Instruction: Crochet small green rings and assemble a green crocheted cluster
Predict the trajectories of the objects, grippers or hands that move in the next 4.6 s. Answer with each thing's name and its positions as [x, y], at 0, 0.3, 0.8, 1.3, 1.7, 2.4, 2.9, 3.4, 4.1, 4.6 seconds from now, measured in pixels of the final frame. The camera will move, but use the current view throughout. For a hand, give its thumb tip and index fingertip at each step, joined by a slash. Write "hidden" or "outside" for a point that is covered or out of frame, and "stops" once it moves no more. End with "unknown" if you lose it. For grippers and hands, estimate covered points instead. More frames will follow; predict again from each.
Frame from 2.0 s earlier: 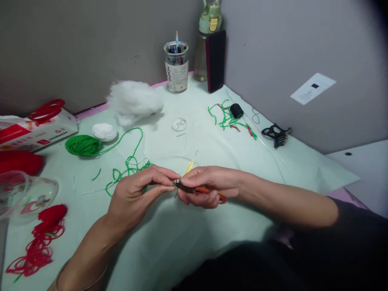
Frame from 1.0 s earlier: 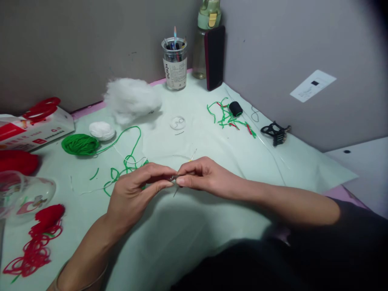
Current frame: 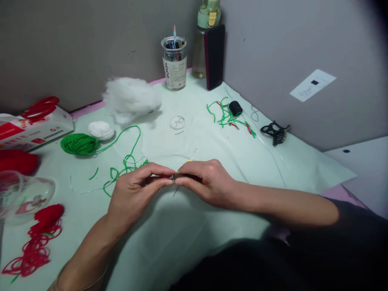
orange thread snips: [184, 176] [183, 172] [193, 170] [194, 172] [195, 166] [215, 139] [216, 153] stops
yellow-handled crochet hook: [189, 161] [189, 161] [189, 161] [189, 161] [189, 161] [189, 161] [172, 197] outside [183, 213] [125, 195]
small metal wire ring: [173, 177] [173, 173] [176, 174] [178, 175] [177, 174] [155, 159] [14, 190] outside hidden hidden
loose green working yarn: [126, 167] [126, 167] [126, 167] [126, 167] [126, 167] [126, 167] [126, 167] [126, 167] [129, 190] [117, 190]
left hand: [172, 178]/[173, 174] [172, 174]/[169, 170] [177, 174]/[172, 166] [179, 175]/[176, 177] [179, 173]/[178, 179] [154, 162]/[153, 167] [5, 188]/[15, 191] outside/[138, 289] [128, 214]/[127, 213] [132, 217]/[134, 217]
right hand: [176, 180]/[176, 181] [175, 181]/[178, 183] [177, 179]/[175, 175] [180, 176]/[182, 177] [179, 173]/[181, 178] [200, 150]/[201, 136] [189, 185]/[185, 191] [176, 285]/[165, 267] [184, 209]/[184, 210] [132, 198]/[134, 197]

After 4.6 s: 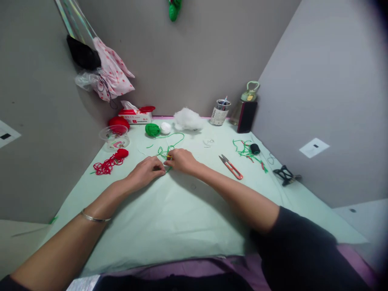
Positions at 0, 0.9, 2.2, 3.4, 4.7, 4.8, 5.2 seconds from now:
yellow-handled crochet hook: [169, 157] [169, 141] [207, 171] [214, 179] [230, 183] [233, 182] [241, 185]
loose green working yarn: [164, 154] [165, 158] [147, 161] [148, 163] [151, 164] stops
left hand: [165, 172]/[164, 175] [157, 158]/[158, 157] [183, 162]/[185, 176] [196, 176]/[196, 165] [203, 191]/[205, 188] [207, 195]/[209, 193] [206, 193]/[208, 188]
right hand: [169, 163]/[169, 164] [164, 148]/[167, 152] [188, 177]/[193, 176] [196, 176]/[201, 178] [235, 165]/[223, 159] [239, 166]/[224, 159] [240, 168]/[233, 155]

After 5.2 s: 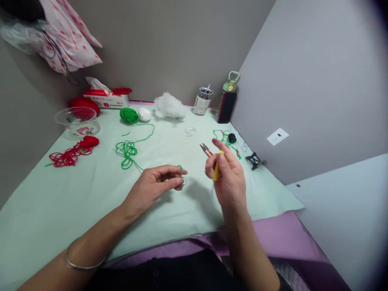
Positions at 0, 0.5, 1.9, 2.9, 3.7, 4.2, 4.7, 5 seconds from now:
yellow-handled crochet hook: [217, 167] [233, 180] [222, 179] [232, 184] [231, 186] [232, 182] [234, 187] [231, 180]
small metal wire ring: hidden [180, 177] [186, 192] [184, 187] [189, 191] [191, 190] [188, 187] [186, 189]
loose green working yarn: [127, 152] [125, 152] [128, 155] [132, 157] [135, 158] [138, 159] stops
left hand: [184, 178]/[187, 174] [181, 174]/[181, 159] [187, 192]/[191, 178] [185, 185]/[192, 172] [189, 186]/[192, 172] [192, 186]/[192, 170] [190, 186]/[194, 171] [186, 186]/[192, 177]
right hand: [218, 153]/[212, 140] [217, 177]/[206, 172] [204, 182]/[195, 185] [214, 180]/[207, 178] [212, 187]/[202, 185] [218, 182]/[209, 182] [213, 184]/[206, 180] [222, 179]/[215, 180]

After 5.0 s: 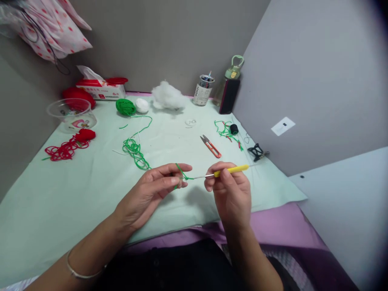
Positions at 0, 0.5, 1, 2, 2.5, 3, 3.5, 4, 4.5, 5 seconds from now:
yellow-handled crochet hook: [232, 171] [226, 171] [205, 219] [211, 210] [225, 179] [206, 218] [216, 205] [232, 173] [229, 176] [236, 190]
small metal wire ring: [183, 181] [187, 184] [190, 182] [190, 184] [190, 184] [190, 183] [190, 182] [184, 182] [189, 186] [187, 182]
loose green working yarn: [134, 150] [134, 151] [135, 151] [138, 154] [138, 153] [136, 153] [139, 154] [139, 154] [140, 155] [144, 156]
left hand: [183, 177]/[190, 168] [187, 178]/[193, 167] [190, 180]/[193, 163] [190, 178]/[193, 167] [191, 180]/[192, 168] [190, 179]/[190, 164] [192, 181]/[190, 161] [184, 179]/[191, 171] [188, 179]/[192, 170] [188, 177]/[190, 165]
right hand: [222, 170]/[214, 171] [214, 173]/[204, 173] [196, 194]/[186, 188] [196, 190]/[189, 180] [206, 177]/[198, 174] [194, 196]/[183, 188] [196, 186]/[187, 181] [221, 172]/[213, 172] [216, 178]/[205, 176] [213, 184]/[203, 179]

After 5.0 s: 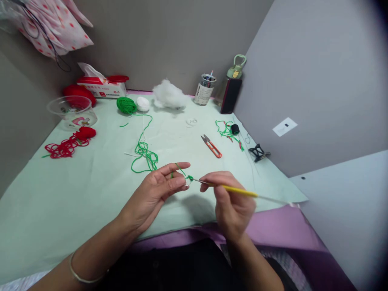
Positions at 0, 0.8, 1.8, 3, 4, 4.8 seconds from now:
yellow-handled crochet hook: [238, 191] [237, 187] [220, 229] [204, 222] [233, 173] [208, 228]
small metal wire ring: [188, 182] [191, 183] [193, 185] [193, 187] [189, 182] [194, 187]
left hand: [189, 177]/[192, 165] [191, 183]/[196, 167] [194, 181]/[194, 163] [196, 182]/[196, 167] [188, 177]/[192, 169] [195, 180]/[197, 166]
right hand: [214, 184]/[205, 179] [217, 182]/[210, 177] [200, 197]/[189, 194] [198, 200]/[186, 196] [224, 172]/[215, 172] [197, 199]/[185, 195]

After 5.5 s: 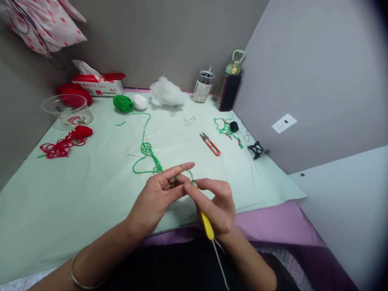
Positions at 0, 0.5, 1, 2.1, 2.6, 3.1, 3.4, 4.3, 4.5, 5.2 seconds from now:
yellow-handled crochet hook: [206, 222] [231, 173] [231, 173] [235, 190] [224, 206] [227, 185] [231, 179] [236, 182] stops
left hand: [194, 183]/[194, 163] [188, 178]/[194, 171] [186, 180]/[195, 172] [189, 178]/[191, 166] [190, 180]/[193, 164] [191, 180]/[196, 172] [189, 179]/[193, 169] [187, 178]/[189, 166] [188, 178]/[190, 167] [188, 176]/[190, 164]
right hand: [194, 191]/[185, 185] [218, 172]/[208, 175] [220, 172]/[211, 175] [212, 184]/[202, 181] [200, 189]/[192, 181] [207, 181]/[199, 178] [211, 177]/[203, 175] [214, 179]/[203, 178] [214, 180]/[203, 179] [216, 179]/[205, 177]

